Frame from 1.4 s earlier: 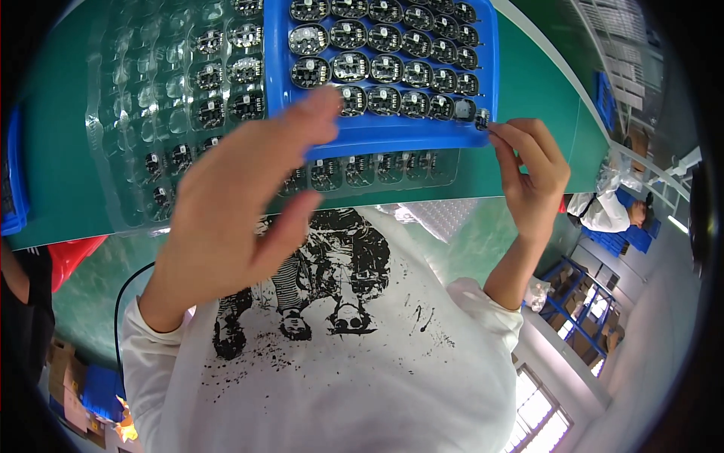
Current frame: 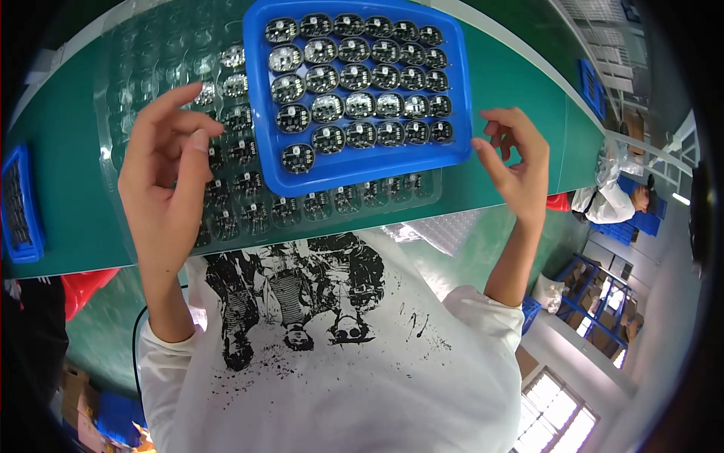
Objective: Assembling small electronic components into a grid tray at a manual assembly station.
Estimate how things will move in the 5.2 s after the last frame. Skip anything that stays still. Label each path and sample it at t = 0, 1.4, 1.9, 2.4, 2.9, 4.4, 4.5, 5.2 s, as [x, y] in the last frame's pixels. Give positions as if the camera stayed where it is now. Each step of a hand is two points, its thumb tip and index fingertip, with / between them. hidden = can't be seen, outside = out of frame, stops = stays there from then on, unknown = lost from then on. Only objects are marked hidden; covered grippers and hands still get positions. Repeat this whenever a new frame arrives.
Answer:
left hand: [201, 136]/[199, 86] [304, 179]/[305, 134] [313, 153]/[346, 46] [313, 156]/[333, 41] [290, 122]/[293, 38] [268, 125]/[264, 61] [266, 132]/[263, 68] [267, 135]/[271, 73]
right hand: [472, 146]/[479, 121] [419, 156]/[438, 132] [403, 151]/[430, 124] [380, 155]/[408, 117] [464, 88]/[462, 66] [477, 54]/[474, 47] [480, 83]/[475, 76] [473, 114]/[460, 107]

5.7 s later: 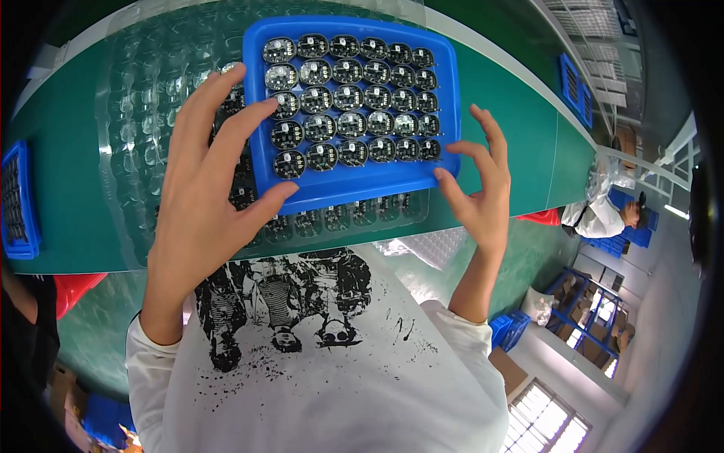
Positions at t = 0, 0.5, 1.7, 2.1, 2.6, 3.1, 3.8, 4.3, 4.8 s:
blue tray of assembled black components: [352, 109] [354, 106] [358, 102] [354, 104] [360, 103] [360, 103] [361, 102] [364, 103] outside
left hand: [269, 179]/[273, 105] [273, 177]/[295, 92] [310, 167]/[334, 82] [300, 174]/[321, 83] [298, 177]/[316, 82] [298, 177]/[316, 84] [279, 157]/[276, 69] [125, 112]/[108, 76] [102, 146]/[85, 123]
right hand: [444, 169]/[450, 148] [427, 165]/[451, 130] [415, 166]/[445, 108] [424, 171]/[445, 137] [446, 154]/[454, 135] [448, 144]/[451, 126] [470, 132]/[479, 105] [448, 106]/[447, 72] outside

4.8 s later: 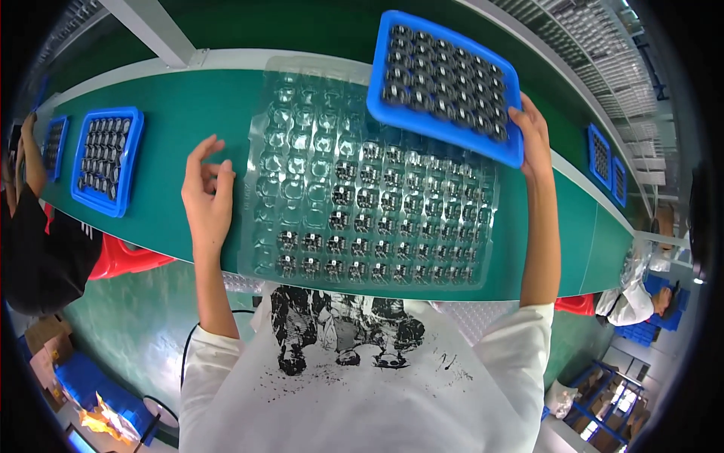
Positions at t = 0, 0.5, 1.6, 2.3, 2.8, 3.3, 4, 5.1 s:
blue tray of assembled black components: [446, 86] [407, 16] [346, 7] stops
blue tray of gray housings: [600, 156] [600, 156] [600, 156] [600, 156] [596, 153] [615, 154] [557, 88] [183, 188]
left hand: [226, 165]/[214, 138] [229, 173]/[224, 150] [121, 181]/[113, 171] [195, 149]/[192, 134] [182, 119]/[179, 98] [195, 105]/[189, 76] [389, 143]/[322, 54] [148, 218]/[154, 176]
right hand: [507, 108]/[501, 88] [457, 28]/[454, 23] [516, 84]/[510, 103] [590, 168]/[580, 162] [588, 160]/[582, 156] [604, 153]/[602, 145] [519, 140]/[504, 138] [309, 130]/[320, 152]

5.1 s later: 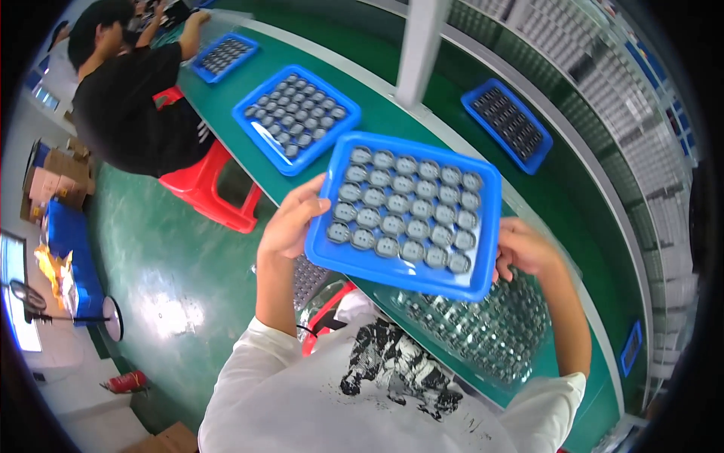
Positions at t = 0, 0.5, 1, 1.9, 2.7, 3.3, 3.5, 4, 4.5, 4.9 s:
blue tray of gray housings: [405, 213] [330, 166] [303, 115] [292, 103] stops
blue tray of gray housings: [631, 348] [631, 348] [631, 348] [631, 348] [615, 345] [626, 334] [622, 329] [620, 294] [575, 246] [582, 265]
left hand: [329, 201]/[345, 169] [254, 147]/[276, 137] [251, 191]/[249, 176] [350, 179]/[358, 167] [417, 176]/[425, 175] [535, 114]/[538, 123] [488, 208]/[488, 215] [458, 277]/[471, 276] [524, 272]/[516, 242] [529, 240]/[527, 224]
right hand: [488, 230]/[477, 247] [409, 161]/[405, 169] [341, 129]/[344, 138] [601, 215]/[589, 205] [607, 350]/[599, 356] [626, 318]/[618, 321] [619, 325]/[612, 325] [608, 329]/[604, 322] [559, 307]/[554, 304] [528, 296]/[516, 294]

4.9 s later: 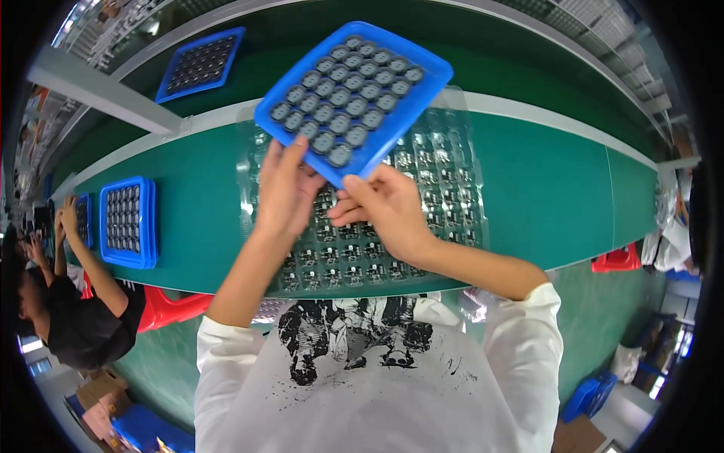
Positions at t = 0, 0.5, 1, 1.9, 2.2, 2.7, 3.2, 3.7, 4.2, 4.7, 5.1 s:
blue tray of gray housings: [353, 99] [327, 108] [327, 109] [343, 137] [357, 146] [347, 155] stops
clear blister tray of circuit boards: [362, 195] [362, 195] [368, 198] [403, 194] stops
small black circuit board: [308, 257] [308, 257] [308, 257] [308, 257] [390, 242] [400, 165] stops
small black circuit board: [289, 259] [289, 259] [289, 259] [289, 259] [289, 259] [289, 259] [377, 249] stops
gray oval housing: hidden [273, 152] [273, 145] [292, 171] [302, 181] stops
left hand: [302, 134]/[303, 120] [250, 120]/[263, 112] [257, 113]/[253, 103] [274, 139]/[268, 125] [286, 146]/[280, 131] [288, 205]/[285, 183] [357, 258]/[360, 244] stops
right hand: [348, 178]/[342, 185] [452, 160]/[448, 160] [399, 175]/[396, 163] [452, 186]/[446, 176] [400, 259]/[408, 254] [423, 173]/[421, 166] [420, 170]/[418, 163] stops

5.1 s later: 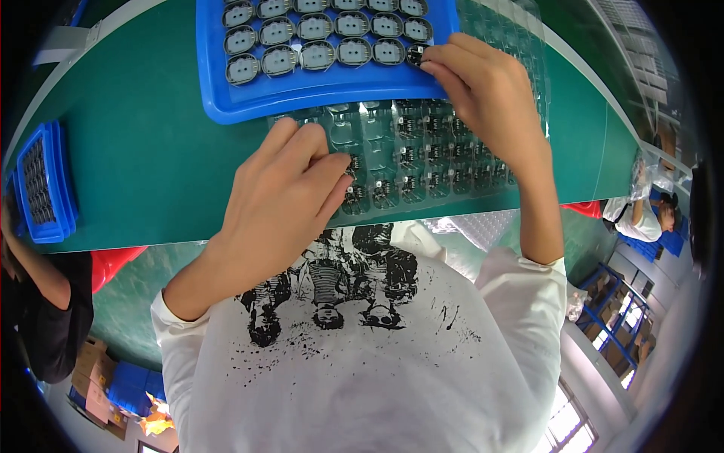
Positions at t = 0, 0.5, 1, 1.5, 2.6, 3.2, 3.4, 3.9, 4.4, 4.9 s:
small black circuit board: [416, 55] [434, 52] [434, 52] [434, 52] [434, 52] [434, 52] [434, 52] [434, 52] [434, 52] hidden
small black circuit board: [352, 165] [302, 115] [246, 62] [253, 66] [267, 62] [273, 70] [270, 86] [278, 82] [275, 78] [259, 70]
small black circuit board: [384, 193] [384, 192] [388, 126] [390, 49] [392, 48] hidden hidden hidden hidden hidden
gray oval housing: [242, 69] [242, 69] [242, 69] [242, 69] hidden [280, 68] [281, 84] [279, 79] [273, 76] [261, 70]
left hand: [335, 188]/[334, 174] [341, 165]/[341, 155] [218, 76]/[219, 65] [232, 84]/[233, 68] [235, 77]/[238, 68] [245, 96]/[248, 82] [242, 110]/[247, 91] [252, 108]/[257, 90] [248, 102]/[254, 78] [241, 94]/[249, 44]
right hand: [431, 66]/[432, 56] [398, 225]/[393, 201] [427, 158]/[425, 149] [411, 63]/[411, 51] [411, 62]/[409, 50] [291, 100]/[276, 50] [296, 108]/[280, 63] [290, 106]/[278, 62] [283, 115]/[275, 54] [319, 126]/[313, 64]

